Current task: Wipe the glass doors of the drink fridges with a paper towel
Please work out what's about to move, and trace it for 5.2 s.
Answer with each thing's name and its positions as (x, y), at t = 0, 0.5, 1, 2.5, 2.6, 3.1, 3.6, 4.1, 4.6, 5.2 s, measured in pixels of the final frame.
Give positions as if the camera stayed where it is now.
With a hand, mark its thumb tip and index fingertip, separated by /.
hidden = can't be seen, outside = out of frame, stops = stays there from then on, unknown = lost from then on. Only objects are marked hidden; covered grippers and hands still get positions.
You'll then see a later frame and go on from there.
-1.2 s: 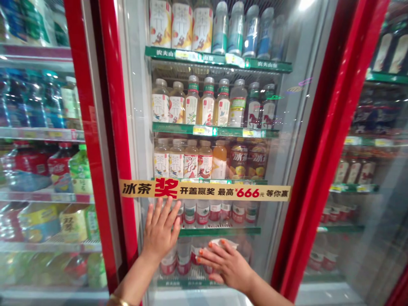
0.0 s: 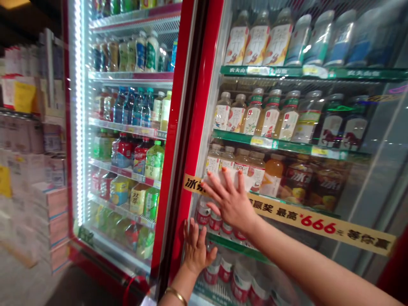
white paper towel: (233, 184) (230, 199) (307, 203) (327, 205) (298, 225) (325, 227) (387, 250) (352, 212) (378, 217) (340, 222)
left hand: (214, 244)/(204, 230) (209, 245)/(209, 232) (209, 235)/(216, 219) unknown
right hand: (209, 212)/(200, 194) (206, 222)/(202, 197) (270, 208)/(289, 186) (286, 211)/(303, 191) (271, 231)/(276, 207) (288, 227)/(295, 209) outside (309, 215)/(321, 188) (337, 198)/(385, 185) (295, 212)/(299, 193)

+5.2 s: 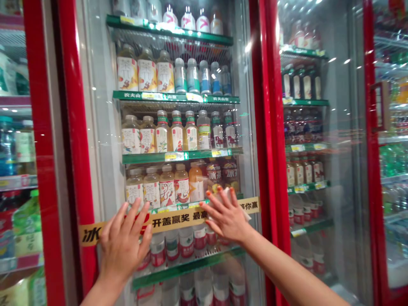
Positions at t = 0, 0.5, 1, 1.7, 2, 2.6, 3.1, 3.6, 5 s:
white paper towel: (229, 206) (243, 191) (235, 178) (212, 195) (226, 206) (201, 258) (203, 276) (221, 259) (211, 230)
left hand: (153, 222)/(150, 202) (154, 215)/(149, 196) (160, 207)/(156, 187) (157, 196)/(148, 175) (157, 201)/(148, 180) (151, 238)/(144, 220) (149, 238)/(144, 221) (150, 239)/(143, 222) (148, 242)/(140, 224)
right hand: (208, 211)/(202, 195) (215, 201)/(215, 180) (206, 176)/(210, 156) (198, 198)/(191, 180) (215, 198)/(221, 180) (195, 252)/(187, 237) (188, 276)/(180, 259) (210, 256)/(207, 241) (195, 225)/(198, 206)

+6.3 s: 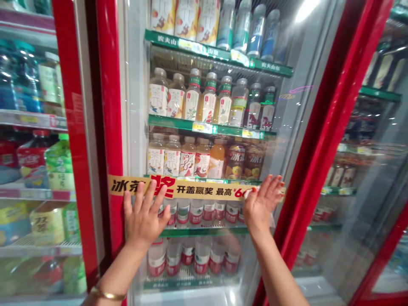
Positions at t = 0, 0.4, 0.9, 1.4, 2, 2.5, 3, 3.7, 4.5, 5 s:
white paper towel: (261, 201) (262, 199) (259, 207) (168, 201) (110, 188) (138, 196) (163, 209) (140, 207) (164, 229) (148, 214)
left hand: (169, 204)/(165, 188) (168, 205)/(165, 189) (167, 204)/(164, 188) (144, 237)/(120, 217) (155, 183)/(132, 166) (172, 202)/(147, 190) (186, 216)/(174, 197) (170, 210)/(162, 192) (185, 230)/(186, 212) (175, 215)/(167, 195)
right hand: (249, 190)/(266, 177) (245, 195)/(258, 179) (243, 191)/(264, 177) (135, 217)/(121, 196) (211, 196)/(198, 172) (248, 215)/(253, 203) stops

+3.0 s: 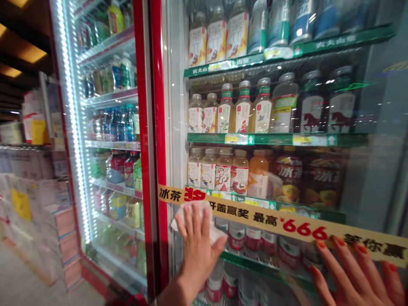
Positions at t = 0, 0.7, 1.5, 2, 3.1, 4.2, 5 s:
white paper towel: (196, 223) (177, 216) (197, 244) (183, 224) (206, 211) (208, 221) (268, 260)
left hand: (220, 237)/(206, 213) (204, 225)/(195, 205) (220, 254)/(219, 232) (209, 232)/(199, 209) (233, 229)/(210, 198) (236, 237)/(211, 203) outside/(298, 260)

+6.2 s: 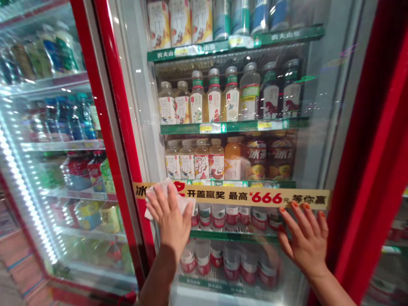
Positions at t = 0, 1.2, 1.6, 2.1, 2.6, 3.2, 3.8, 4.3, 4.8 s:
white paper towel: (167, 200) (224, 235) (255, 287) (234, 302) (351, 230) (248, 206) (245, 251) (254, 237) (258, 201)
left hand: (190, 206)/(171, 190) (238, 250)/(242, 228) (243, 274)/(249, 252) outside/(219, 284) (177, 235)/(174, 214) (194, 216)/(186, 201) (194, 217)/(187, 203) (195, 217)/(187, 203) (185, 221)/(184, 207)
right hand: (279, 227)/(283, 214) (282, 229)/(282, 212) (280, 281)/(271, 244) outside/(240, 298) (316, 238)/(331, 217) (231, 236)/(247, 208) (233, 268)/(234, 238) (242, 251)/(248, 223) (240, 213)/(248, 189)

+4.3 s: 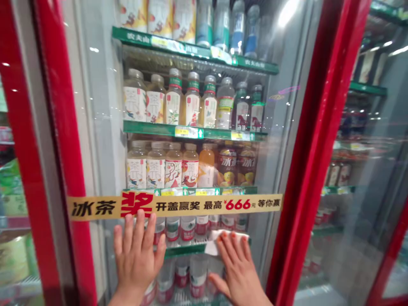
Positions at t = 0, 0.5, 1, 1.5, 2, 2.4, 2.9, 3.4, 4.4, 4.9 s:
white paper towel: (224, 243) (230, 206) (245, 232) (257, 242) (256, 256) (265, 245) (267, 228) (264, 216) (248, 229) (268, 212)
left hand: (161, 232)/(154, 217) (147, 240)/(149, 222) (148, 240)/(147, 225) (149, 242)/(147, 227) (150, 240)/(147, 226) (149, 241)/(148, 227) (148, 241)/(147, 227) (149, 241)/(146, 227) (148, 242)/(145, 228) (148, 239)/(147, 225)
right hand: (212, 260)/(219, 230) (213, 220)/(222, 195) (223, 247)/(240, 227) (219, 263)/(244, 246) (220, 276)/(242, 262) (232, 261)/(252, 249) (239, 245)/(259, 230) (229, 235)/(252, 216) (224, 247)/(241, 227) (233, 230)/(255, 214)

